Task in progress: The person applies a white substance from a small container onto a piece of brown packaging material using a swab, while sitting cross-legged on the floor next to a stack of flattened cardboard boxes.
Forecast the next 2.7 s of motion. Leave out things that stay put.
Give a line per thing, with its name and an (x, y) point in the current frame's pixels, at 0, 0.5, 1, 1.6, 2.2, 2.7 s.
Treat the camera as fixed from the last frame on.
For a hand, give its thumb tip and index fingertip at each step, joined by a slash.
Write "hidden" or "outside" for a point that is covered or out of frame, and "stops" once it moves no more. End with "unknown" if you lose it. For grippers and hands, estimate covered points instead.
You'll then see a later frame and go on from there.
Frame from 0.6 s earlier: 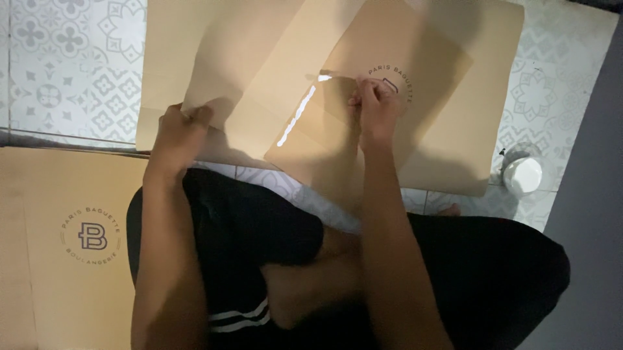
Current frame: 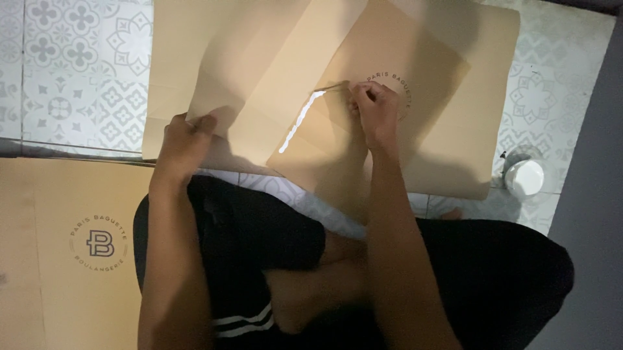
thin glue swab: (334, 88) (336, 88) (349, 76) (337, 84) stops
left hand: (214, 117)/(205, 117) (211, 119)/(197, 120) (214, 124)/(206, 122) (208, 115)/(209, 106) (190, 115)/(198, 108) (189, 117)/(199, 111)
right hand: (354, 85)/(353, 97) (356, 85)/(356, 98) (372, 75)/(366, 90) (362, 83)/(354, 93) stops

